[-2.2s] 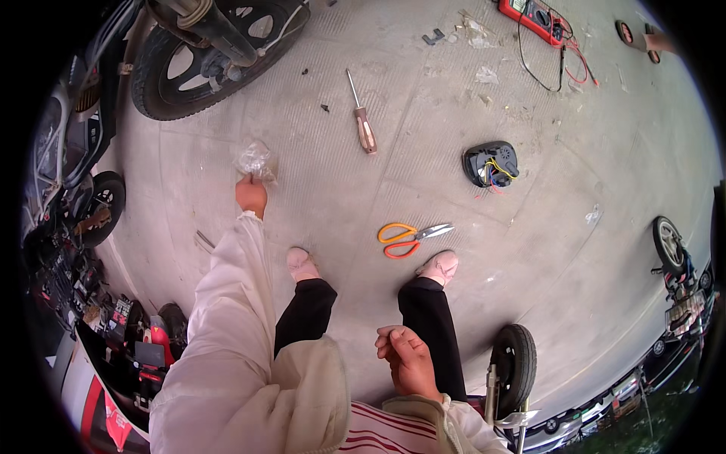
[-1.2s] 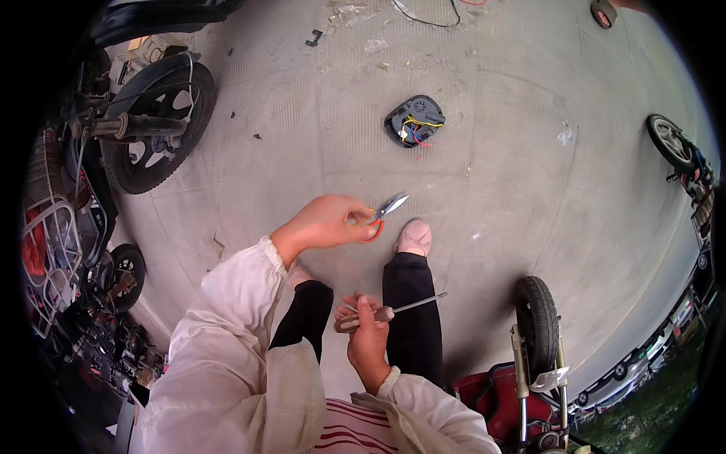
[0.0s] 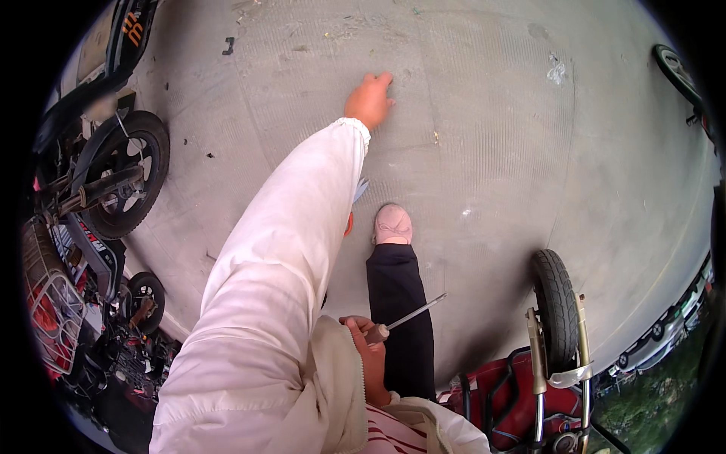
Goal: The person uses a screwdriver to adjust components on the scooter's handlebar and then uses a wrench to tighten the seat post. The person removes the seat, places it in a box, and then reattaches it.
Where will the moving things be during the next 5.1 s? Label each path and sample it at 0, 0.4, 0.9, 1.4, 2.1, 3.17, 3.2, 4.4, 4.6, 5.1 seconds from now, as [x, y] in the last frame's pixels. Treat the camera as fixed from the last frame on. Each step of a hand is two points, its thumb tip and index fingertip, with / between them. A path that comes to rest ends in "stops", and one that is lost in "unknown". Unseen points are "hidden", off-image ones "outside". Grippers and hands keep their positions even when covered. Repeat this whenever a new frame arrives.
brown-handled screwdriver: [383, 330] [378, 328] [335, 436] hidden hidden hidden hidden hidden hidden hidden
left hand: [390, 97]/[387, 84] [385, 103]/[382, 100] outside unknown
right hand: [348, 319]/[342, 321] [347, 311]/[343, 315] [339, 352]/[346, 350] unknown

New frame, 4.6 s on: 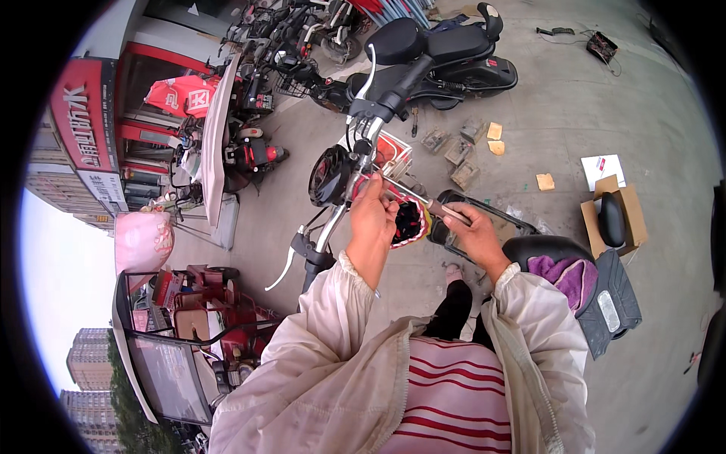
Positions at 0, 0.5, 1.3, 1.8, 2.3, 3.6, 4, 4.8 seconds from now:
brown-handled screwdriver: [431, 205] [427, 205] [411, 207] stops
left hand: [375, 175]/[383, 173] [378, 194]/[375, 182] [342, 207]/[314, 165] [337, 207]/[310, 173] [324, 201]/[310, 174] [328, 143]/[335, 144] stops
right hand: [444, 219]/[444, 209] [442, 214]/[440, 208] [432, 223]/[431, 212] [446, 208]/[434, 212] [444, 210]/[435, 220] [447, 194]/[438, 208] [442, 195]/[430, 209] [419, 215]/[425, 220]

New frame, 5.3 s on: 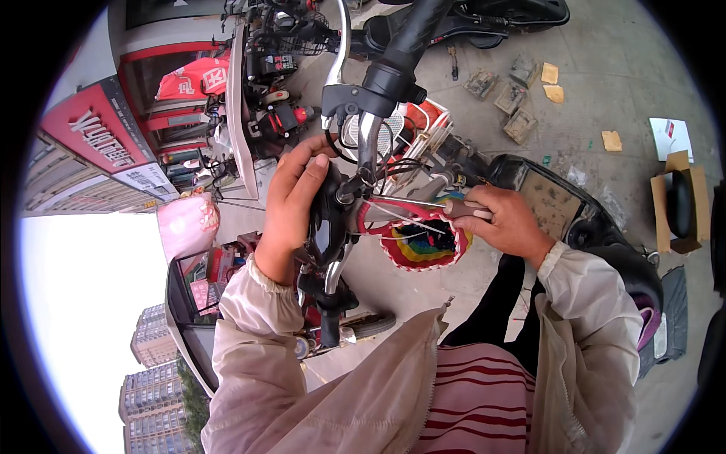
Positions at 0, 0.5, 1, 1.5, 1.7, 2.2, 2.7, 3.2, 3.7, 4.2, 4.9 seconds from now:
brown-handled screwdriver: [447, 207] [445, 210] [449, 218] [448, 209] [448, 214] [457, 196] [486, 293] [498, 306] [492, 298] [481, 299] [445, 257]
left hand: [321, 157]/[333, 142] [322, 159]/[332, 143] [326, 159]/[335, 142] [329, 156]/[335, 140] [330, 153]/[339, 141] [283, 264]/[295, 241] [390, 262]/[409, 244] [394, 270]/[407, 255] [402, 257]/[412, 251] [400, 256]/[409, 256] [377, 223]/[387, 215]
right hand: [456, 225]/[473, 211] [451, 220]/[465, 211] [455, 215]/[466, 239] [452, 211]/[467, 227] [452, 209]/[464, 224] [452, 205]/[466, 194] [482, 308]/[493, 297] [490, 320]/[509, 311] [491, 316]/[512, 310] [483, 314]/[502, 308] [452, 277]/[460, 266]

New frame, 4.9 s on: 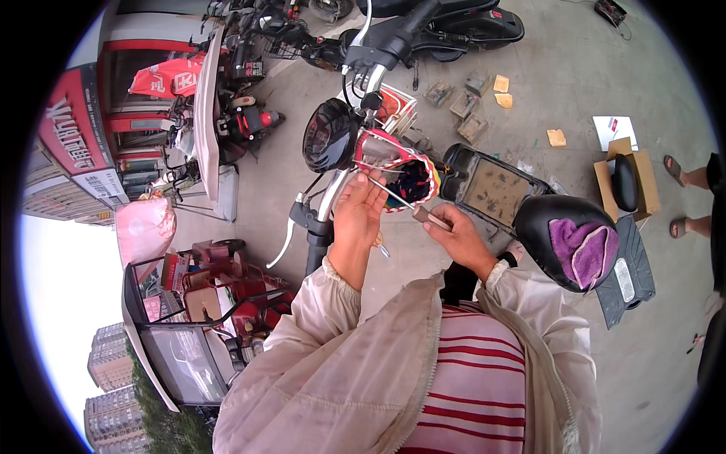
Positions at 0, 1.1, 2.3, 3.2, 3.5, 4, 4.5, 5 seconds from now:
brown-handled screwdriver: [417, 211] [404, 191] stops
left hand: [360, 175]/[368, 170] [343, 180]/[297, 135] [342, 172]/[299, 131] unknown
right hand: [425, 227]/[430, 221] [440, 193]/[434, 194] [455, 180]/[437, 181] [446, 178]/[435, 190] [443, 185]/[431, 195] [446, 181]/[434, 185] [431, 188]/[426, 200] [415, 203]/[424, 205]

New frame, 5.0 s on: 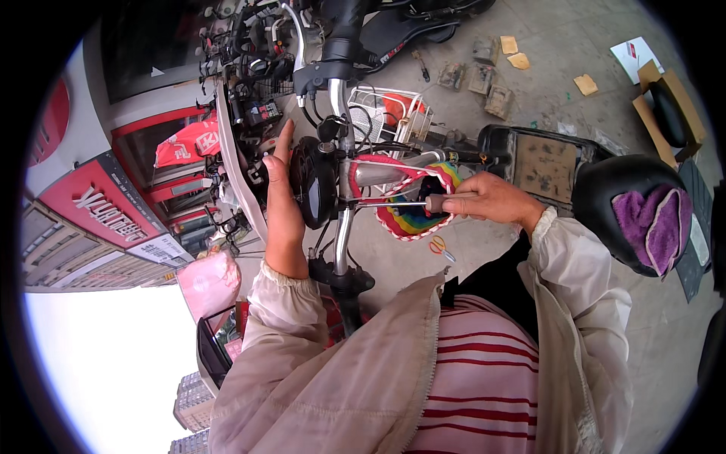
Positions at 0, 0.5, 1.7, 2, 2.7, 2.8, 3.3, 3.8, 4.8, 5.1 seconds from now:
brown-handled screwdriver: [430, 203] [432, 204] [434, 202] [434, 200] [433, 201] [437, 201] [435, 204] [436, 204] [478, 190] [454, 158]
left hand: [263, 155]/[295, 126] [280, 151]/[308, 130] [295, 148]/[310, 130] [295, 148]/[312, 130] [298, 151]/[313, 133] [300, 149]/[315, 131] [299, 149]/[314, 131] [299, 146]/[313, 128] [332, 194]/[325, 188] [290, 231]/[309, 230]
right hand: [448, 217]/[461, 214] [442, 205]/[463, 198] [437, 210]/[460, 202] [439, 210]/[462, 195] [437, 203]/[466, 212] [437, 204]/[458, 193] [441, 209]/[466, 208] [440, 215]/[461, 214] [485, 185]/[484, 207] [459, 163]/[476, 167]

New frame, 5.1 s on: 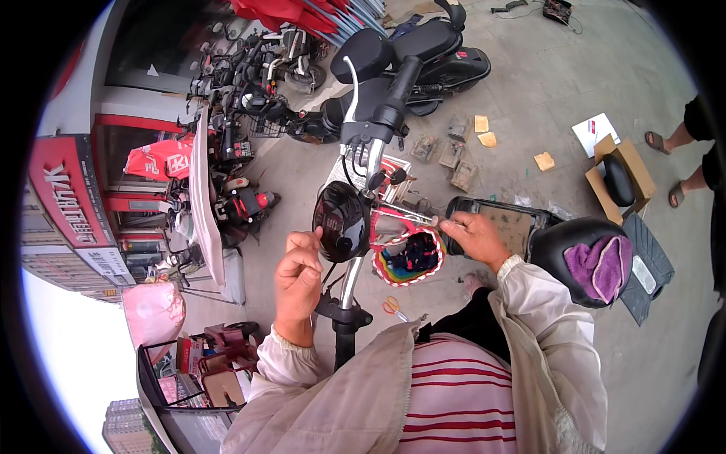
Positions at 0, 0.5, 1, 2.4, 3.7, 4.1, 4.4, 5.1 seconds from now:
brown-handled screwdriver: [436, 221] [430, 225] [430, 226] [426, 266] [438, 264] [411, 196] [411, 188] [419, 191]
scooter handlebar with glossy black display unit: [341, 221] [339, 223] [339, 223] [341, 223] [338, 221] [369, 206] [373, 205] [377, 207]
left hand: [308, 264]/[321, 266] [342, 262]/[301, 211] [343, 262]/[286, 214] [357, 266]/[295, 207] [328, 248]/[296, 211] [339, 173]/[364, 173] [352, 172]/[371, 179] [357, 175]/[372, 181]
right hand: [441, 226]/[451, 230] [438, 230]/[445, 231] [435, 233]/[446, 229] [431, 269]/[439, 264] [441, 275]/[456, 274] [391, 220]/[407, 226] [385, 211]/[403, 226] [390, 211]/[408, 222]

